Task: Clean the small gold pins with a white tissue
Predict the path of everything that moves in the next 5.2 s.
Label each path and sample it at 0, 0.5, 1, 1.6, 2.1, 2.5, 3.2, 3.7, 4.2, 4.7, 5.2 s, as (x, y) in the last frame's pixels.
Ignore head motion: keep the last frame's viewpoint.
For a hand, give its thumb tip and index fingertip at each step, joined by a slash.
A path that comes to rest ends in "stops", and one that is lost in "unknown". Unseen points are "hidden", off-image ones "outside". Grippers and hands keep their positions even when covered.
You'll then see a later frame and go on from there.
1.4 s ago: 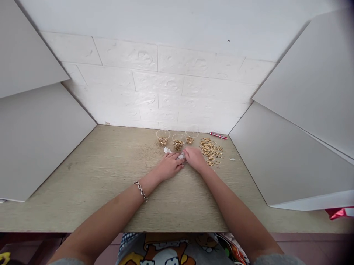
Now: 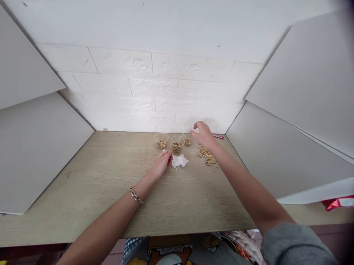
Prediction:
left hand: (172, 153)/(173, 159) (173, 153)/(174, 160) (175, 153)/(174, 157) (182, 159)/(182, 161) (181, 159)/(181, 161) (180, 160)/(181, 163) (179, 160)/(181, 164) (179, 160)/(181, 164) (176, 161)/(180, 164) stops
right hand: (192, 133)/(191, 132) (184, 138)/(189, 136) (191, 134)/(191, 135) (183, 154)/(180, 155) (183, 157)/(181, 157) (184, 158)/(181, 158) (183, 158)/(180, 158) stops

